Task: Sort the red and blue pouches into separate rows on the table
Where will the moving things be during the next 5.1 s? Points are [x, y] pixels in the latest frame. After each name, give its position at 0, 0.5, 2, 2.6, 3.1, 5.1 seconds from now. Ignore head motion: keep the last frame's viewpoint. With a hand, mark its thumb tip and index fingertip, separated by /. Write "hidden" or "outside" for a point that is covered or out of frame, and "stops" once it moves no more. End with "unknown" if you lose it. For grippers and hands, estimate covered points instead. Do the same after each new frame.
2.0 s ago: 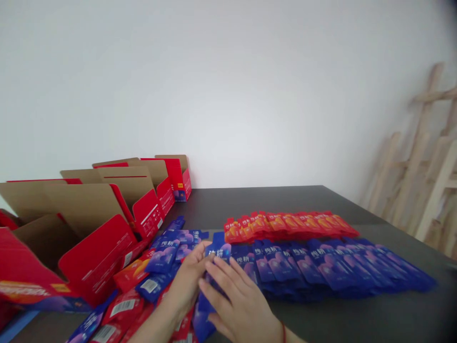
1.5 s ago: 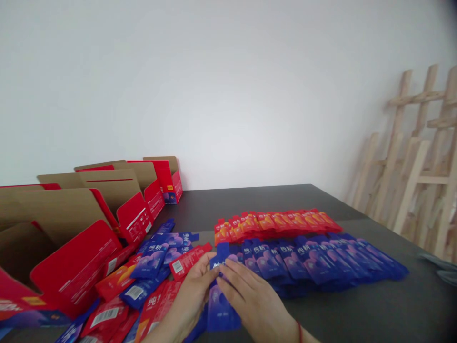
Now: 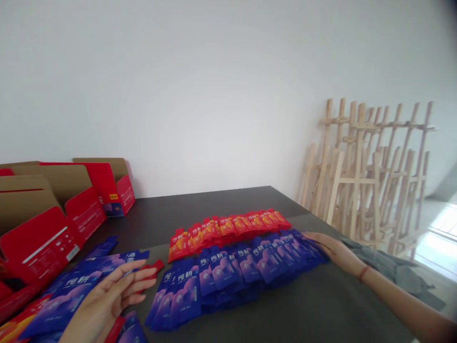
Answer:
blue pouch: [132, 332] [132, 332] [144, 320] [162, 306] [300, 240] hidden
red pouch: [149, 271] [149, 271] [149, 271] [149, 271] [149, 271] [154, 284]
left hand: [142, 275]/[143, 265] [144, 291]/[145, 287] [157, 321]/[163, 324] [153, 316]/[144, 330] [152, 286]/[155, 303] [156, 309]/[140, 337]
right hand: [316, 244]/[304, 237] [315, 240]/[306, 241] [175, 286]/[166, 286] [177, 294]/[173, 294] [302, 239]/[290, 230] [136, 257]/[137, 271]

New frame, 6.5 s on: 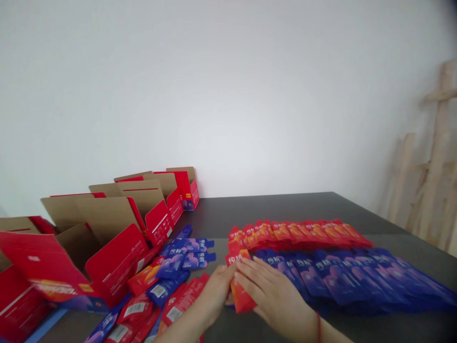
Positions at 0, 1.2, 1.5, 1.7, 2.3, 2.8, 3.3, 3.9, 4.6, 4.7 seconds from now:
red pouch: [241, 282] [284, 259] [256, 236] [245, 238] [244, 239] [245, 238] [245, 238] hidden hidden hidden
blue pouch: [196, 259] [196, 259] [196, 259] [196, 259] [199, 257] [205, 252] [264, 280] [308, 291] [326, 273] [326, 272]
right hand: [247, 312]/[233, 279] [290, 264]/[274, 249] [249, 240]/[243, 235] [238, 242]/[237, 236] [238, 250]/[237, 243] [232, 273]/[222, 256] [253, 291]/[246, 287] [309, 299]/[293, 290] [311, 292]/[303, 272] [309, 294]/[303, 273]

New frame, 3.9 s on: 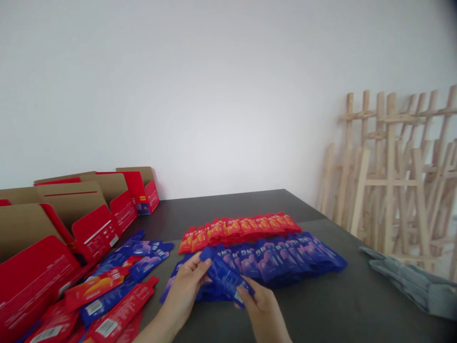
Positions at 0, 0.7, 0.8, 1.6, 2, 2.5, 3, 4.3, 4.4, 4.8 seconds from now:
blue pouch: [226, 277] [257, 259] [256, 258] [250, 256] hidden hidden hidden hidden hidden hidden
red pouch: [123, 313] [123, 313] [123, 313] [107, 320] [167, 287] [164, 302] [170, 289] [191, 238] [191, 238] hidden
blue pouch: [148, 264] [148, 264] [148, 264] [148, 264] [148, 264] [148, 264] [148, 264] [165, 251] [176, 246] [208, 266]
left hand: [213, 259]/[213, 258] [208, 263]/[214, 253] [194, 265]/[200, 255] [146, 281]/[150, 287] [174, 255]/[179, 254] [172, 265]/[169, 270] [179, 255]/[177, 260] [159, 255]/[165, 255] [165, 252]/[173, 249] [207, 258]/[212, 255]
right hand: [239, 285]/[229, 281] [249, 279]/[246, 263] [247, 281]/[245, 263] [248, 279]/[243, 259] [185, 303]/[181, 281] [155, 321]/[157, 313] [169, 312]/[160, 287] [187, 255]/[190, 238] [185, 262]/[188, 241] [200, 279]/[197, 272]

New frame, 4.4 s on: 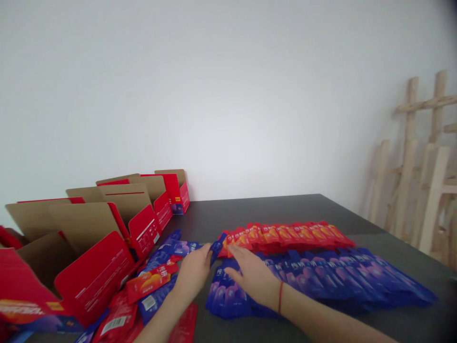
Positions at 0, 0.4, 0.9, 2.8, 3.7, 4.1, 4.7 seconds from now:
blue pouch: [216, 249] [261, 277] [329, 282] hidden hidden [363, 268] [363, 268]
left hand: [206, 253]/[211, 251] [261, 269]/[261, 265] [311, 265]/[303, 258] [184, 254]/[188, 247] [185, 253]/[189, 251] [186, 255]/[190, 253] [189, 257]/[194, 258]
right hand: [228, 266]/[228, 245] [254, 291]/[246, 280] [338, 300]/[326, 277] unknown

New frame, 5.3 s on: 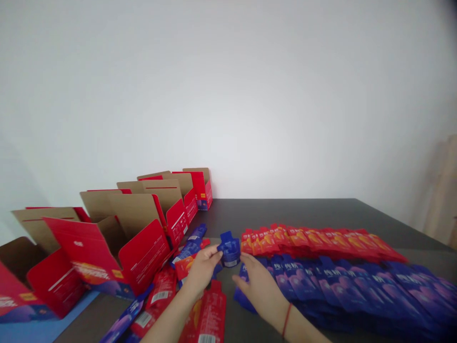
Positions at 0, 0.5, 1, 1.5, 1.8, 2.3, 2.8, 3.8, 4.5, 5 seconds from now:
blue pouch: [228, 252] [236, 265] [240, 292] outside [309, 338] [314, 273] [315, 280] [294, 276] hidden hidden
red pouch: [212, 316] [212, 316] [212, 316] [212, 316] [212, 316] [212, 316] [212, 316] [209, 313] [246, 287] [239, 282]
left hand: [224, 251]/[230, 253] [232, 253]/[236, 251] [227, 269]/[233, 255] outside [282, 338]/[297, 320] [270, 312]/[280, 282] [272, 314]/[279, 290] [213, 265]/[221, 263] [239, 295]/[250, 270] [247, 292]/[248, 293]
right hand: [239, 277]/[237, 259] [243, 277]/[235, 274] [257, 302]/[238, 286] outside outside/[295, 326] [339, 291]/[311, 272] [323, 307]/[308, 282] [208, 330]/[206, 307] [249, 277]/[237, 271] [245, 279]/[232, 276]

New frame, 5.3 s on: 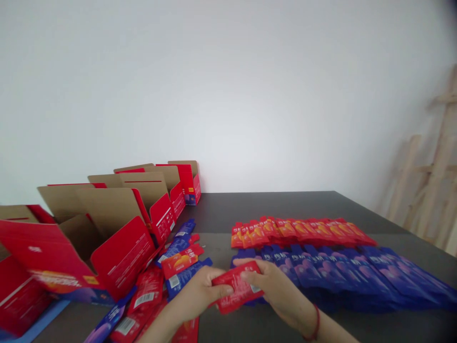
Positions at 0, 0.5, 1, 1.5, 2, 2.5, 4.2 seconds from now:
red pouch: [239, 287] [251, 270] [242, 269] [245, 230] [245, 233] stops
red pouch: [180, 262] [180, 262] [180, 262] [180, 262] [180, 262] [179, 259] [227, 299]
left hand: [235, 291]/[227, 300] [235, 281]/[230, 286] [231, 268]/[226, 279] [215, 256]/[216, 250] [207, 264]/[215, 256] [193, 268]/[191, 253] [226, 258]/[235, 267]
right hand: [242, 275]/[233, 264] [259, 261]/[257, 269] unknown

